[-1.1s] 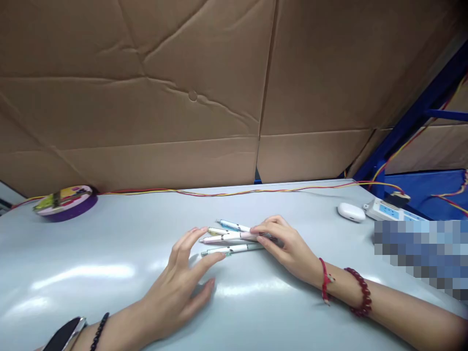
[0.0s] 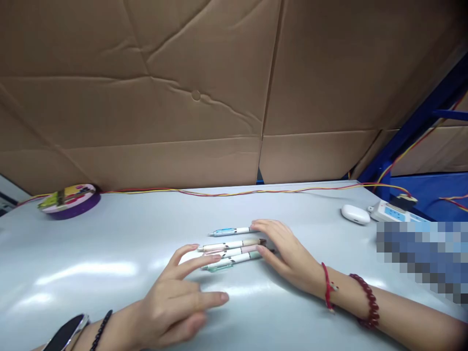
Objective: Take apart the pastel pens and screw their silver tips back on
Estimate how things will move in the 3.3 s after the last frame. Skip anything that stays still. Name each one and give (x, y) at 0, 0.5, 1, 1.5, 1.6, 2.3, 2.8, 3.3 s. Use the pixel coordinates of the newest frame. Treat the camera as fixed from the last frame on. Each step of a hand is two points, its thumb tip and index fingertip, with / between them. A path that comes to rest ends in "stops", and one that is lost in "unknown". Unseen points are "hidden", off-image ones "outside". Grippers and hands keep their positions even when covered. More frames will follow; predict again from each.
pastel blue pen: (238, 231) (235, 228) (229, 238) (230, 239) (230, 239) (231, 233) (222, 226) (222, 226)
pastel yellow pen: (232, 245) (231, 245) (231, 245) (231, 245) (231, 245) (231, 239) (224, 238) (224, 238)
pastel green pen: (235, 259) (237, 259) (237, 259) (237, 259) (237, 259) (233, 253) (228, 254) (230, 299)
left hand: (204, 302)/(225, 305) (192, 304)/(212, 323) (196, 348)/outside (208, 276)/(225, 253) (212, 274)/(223, 239) (218, 259)/(226, 232) (218, 273)/(223, 279) (220, 299)/(230, 294)
right hand: (261, 246)/(250, 229) (272, 241)/(251, 231) (275, 238)/(257, 234) (261, 259)/(250, 230) (259, 251)/(252, 221) (262, 235)/(250, 220) (258, 254)/(250, 253) (256, 297)/(250, 291)

